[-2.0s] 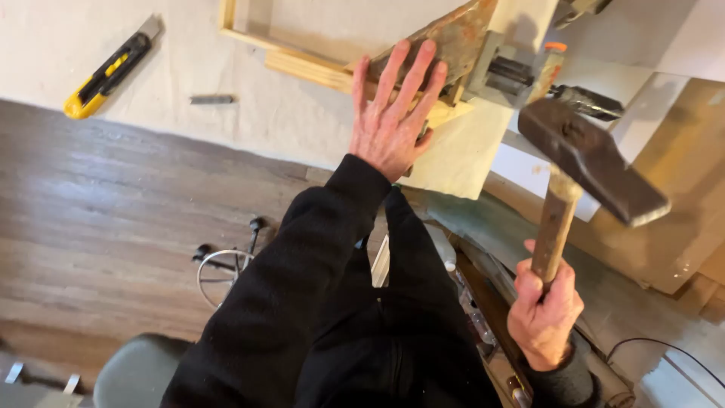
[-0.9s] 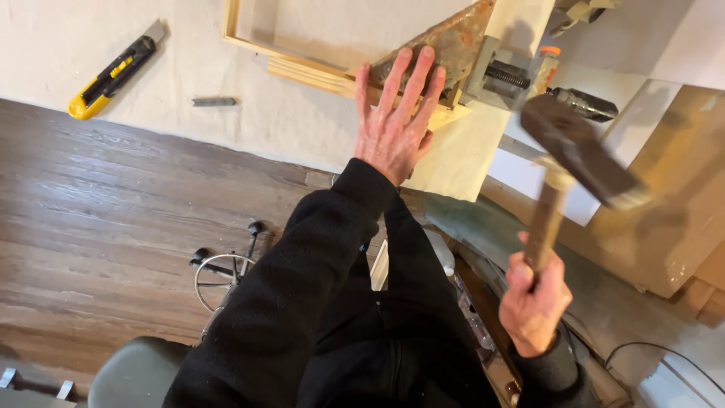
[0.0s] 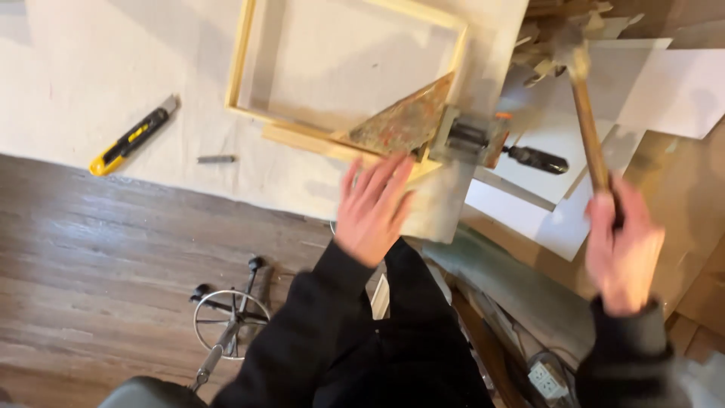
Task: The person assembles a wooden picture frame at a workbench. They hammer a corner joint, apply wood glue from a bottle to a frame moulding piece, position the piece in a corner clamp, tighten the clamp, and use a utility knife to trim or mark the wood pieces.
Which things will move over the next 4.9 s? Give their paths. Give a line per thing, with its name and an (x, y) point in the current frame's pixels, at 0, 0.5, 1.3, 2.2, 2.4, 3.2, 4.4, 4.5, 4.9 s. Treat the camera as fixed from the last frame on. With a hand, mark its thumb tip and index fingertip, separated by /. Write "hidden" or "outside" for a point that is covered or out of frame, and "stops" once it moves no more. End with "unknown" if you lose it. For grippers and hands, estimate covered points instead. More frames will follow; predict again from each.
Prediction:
wooden-handled hammer: (586, 113) outside outside stops
paint-stained triangular plate: (408, 121) (408, 121) (408, 121) (408, 121) (408, 121) (408, 121) (408, 121) (408, 121) (432, 115)
black clamp screw handle: (538, 160) (538, 160) (551, 150) (561, 157) (560, 160) (562, 154) (553, 145) (551, 148) (551, 152)
black clamp screw handle: hidden (366, 264) (377, 262) (377, 278) (373, 286) (370, 279) hidden hidden hidden
left hand: (409, 196)/(405, 166) (370, 266)/(346, 253) (391, 259)/(384, 276) (371, 279)/(385, 280) (358, 270)/(387, 293) (353, 278)/(382, 294) (411, 239)/(360, 204) (428, 193)/(371, 156) (425, 164)/(385, 111)
right hand: (602, 196)/(603, 183) (547, 21)/outside (534, 161)/(550, 162) (567, 166)/(555, 158) (563, 165)/(572, 144) (555, 161)/(573, 144) (563, 147)/(552, 142) (565, 145)/(554, 143) (577, 139)/(562, 138)

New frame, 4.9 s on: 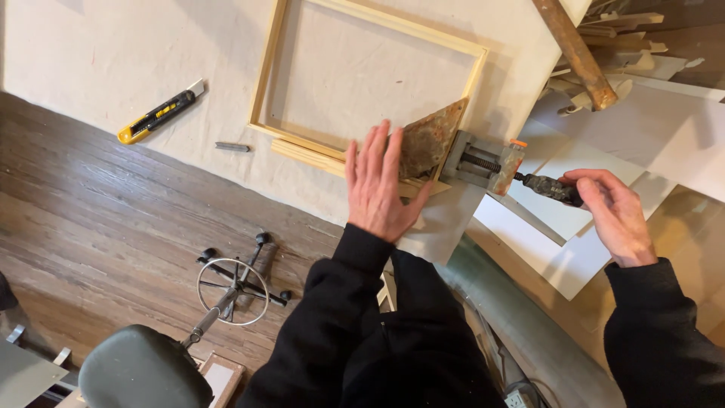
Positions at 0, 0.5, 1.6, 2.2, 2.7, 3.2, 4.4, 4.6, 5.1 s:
empty light wooden picture frame: (369, 84) (369, 84) (351, 64) outside (591, 181) outside outside outside (247, 104)
paint-stained triangular plate: (428, 141) (377, 95) (400, 130) stops
left hand: (423, 180)/(392, 125) (377, 134)/(350, 76) (235, 84)/(235, 70) (128, 100)/(53, 37) (280, 131)/(310, 83) outside outside outside (185, 180)/(194, 136)
right hand: (582, 182)/(569, 177) (563, 141)/(569, 125) (534, 14)/outside (562, 53)/(611, 59) unknown

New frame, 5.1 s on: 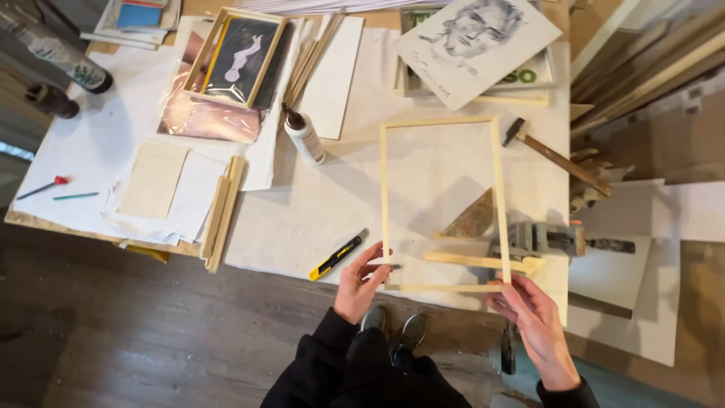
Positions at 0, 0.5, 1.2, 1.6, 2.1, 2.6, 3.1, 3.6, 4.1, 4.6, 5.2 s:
empty light wooden picture frame: (443, 204) (351, 71) (328, 70) (360, 43) (360, 50) (333, 73) (322, 75) (322, 80) (335, 83) (340, 99) (340, 99)
long white board: (333, 79) (333, 79) (333, 79) (321, 86) (311, 74) (284, 68) (199, 65) (92, 119) (91, 127) (111, 115) hidden
left hand: (385, 268)/(382, 242) (294, 247)/(295, 234) (253, 188)/(252, 183) (333, 116)/(313, 88) (319, 104)/(297, 75) (278, 75)/(281, 70) (191, 81)/(204, 67) (117, 157)/(99, 138) (115, 164)/(107, 146) (204, 188)/(211, 187) (356, 267)/(356, 259)
right hand: (510, 288)/(499, 275) (393, 134)/(393, 131) (360, 124)/(360, 126) (396, 124)/(400, 118) (392, 134)/(397, 128) (367, 133)/(369, 131) (354, 134)/(361, 131) (363, 142)/(370, 135) (366, 143)/(379, 133) (381, 140)/(385, 135) (547, 241)/(530, 264)

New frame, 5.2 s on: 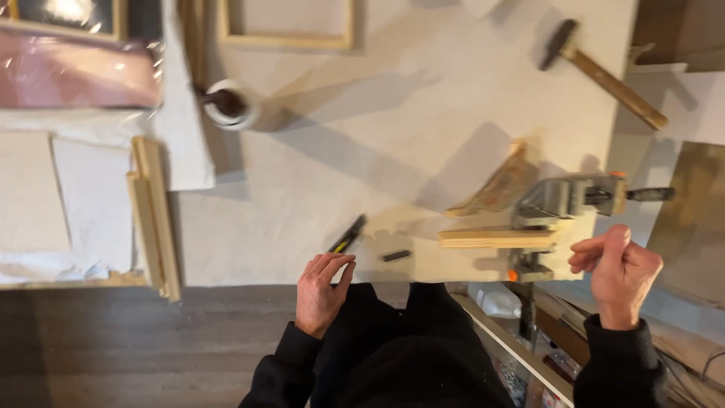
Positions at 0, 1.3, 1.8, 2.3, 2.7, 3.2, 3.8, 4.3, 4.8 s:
yellow and black utility knife: (347, 237) (579, 360) (610, 287) (596, 293) (596, 286) (590, 297) (641, 306) (550, 314) (296, 289)
left hand: (352, 266)/(351, 256) (566, 345)/(557, 318) (536, 259)/(550, 239) (534, 264)/(550, 240) (531, 264)/(546, 240) (530, 263)/(547, 240) (571, 310)/(573, 287) (410, 358)/(414, 356) (197, 278)/(139, 278)
right hand: (615, 226)/(581, 249) (576, 322)/(571, 307) (581, 255)/(589, 245) (580, 265)/(577, 245) (577, 254)/(578, 238) (573, 262)/(578, 246) (604, 302)/(594, 289) (504, 321)/(496, 314) (301, 273)/(290, 269)

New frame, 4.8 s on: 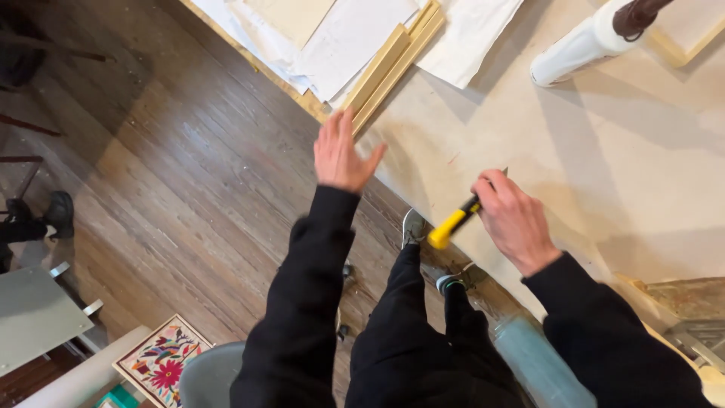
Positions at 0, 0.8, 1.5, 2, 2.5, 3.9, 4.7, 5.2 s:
yellow and black utility knife: (466, 211) (449, 184) stops
bundle of wooden moulding strips: (391, 66) (408, 137) (523, 175) (529, 177) (532, 175) (505, 192) stops
short wooden moulding piece: hidden hidden (504, 175) (506, 177) (615, 238) (664, 274) (643, 306) (636, 296)
long wooden moulding piece: hidden hidden (539, 176) (541, 175) (542, 176) (620, 299) (622, 323) (614, 319)
left hand: (379, 146)/(347, 111) (397, 187)/(379, 153) (488, 209)/(486, 187) (491, 208)/(492, 187) (520, 211)/(522, 186) (607, 304)/(648, 261) (600, 320)/(659, 310) (605, 321)/(660, 304)
right hand: (481, 201)/(479, 191) (490, 254)/(492, 242) (522, 211)/(524, 210) (522, 218)/(519, 215) (607, 300)/(611, 283) (679, 279)/(678, 264) (695, 340)/(720, 315) (671, 311)/(694, 296)

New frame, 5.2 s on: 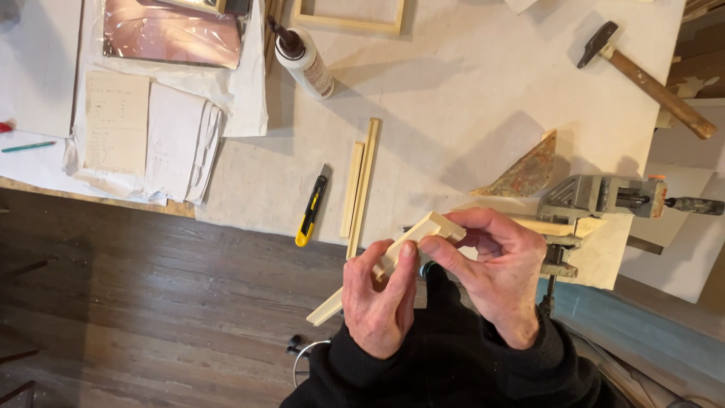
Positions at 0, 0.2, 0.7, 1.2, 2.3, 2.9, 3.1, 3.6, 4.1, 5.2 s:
white glue bottle with brown nozzle: (304, 62) (304, 62) (304, 62) (304, 62) (465, 81) (547, 151) (567, 148) (578, 159) (578, 163) (580, 173)
short wooden moulding piece: (408, 241) (407, 237) (398, 234) (366, 225) (270, 256) (363, 291) (374, 293) (385, 298) (387, 299) (389, 302)
long wooden moulding piece: (385, 272) (382, 271) (373, 267) (340, 262) (231, 318) (308, 343) (316, 345) (325, 348) stops
left hand: (413, 267)/(412, 242) (409, 266)/(408, 239) (400, 262)/(398, 234) (369, 257)/(362, 226) (277, 288)/(259, 255) (353, 332)/(358, 292) (362, 336)/(369, 295) (373, 340)/(382, 298) (374, 342)/(383, 301) (373, 345)/(386, 303)
right hand: (431, 240)/(444, 219) (428, 236)/(439, 216) (418, 231)/(429, 211) (384, 219)/(392, 201) (483, 54)/(451, 58) (635, 158)/(552, 102) (669, 160)/(576, 103) (688, 162)/(590, 115) (685, 164)/(590, 117) (688, 170)/(590, 128)

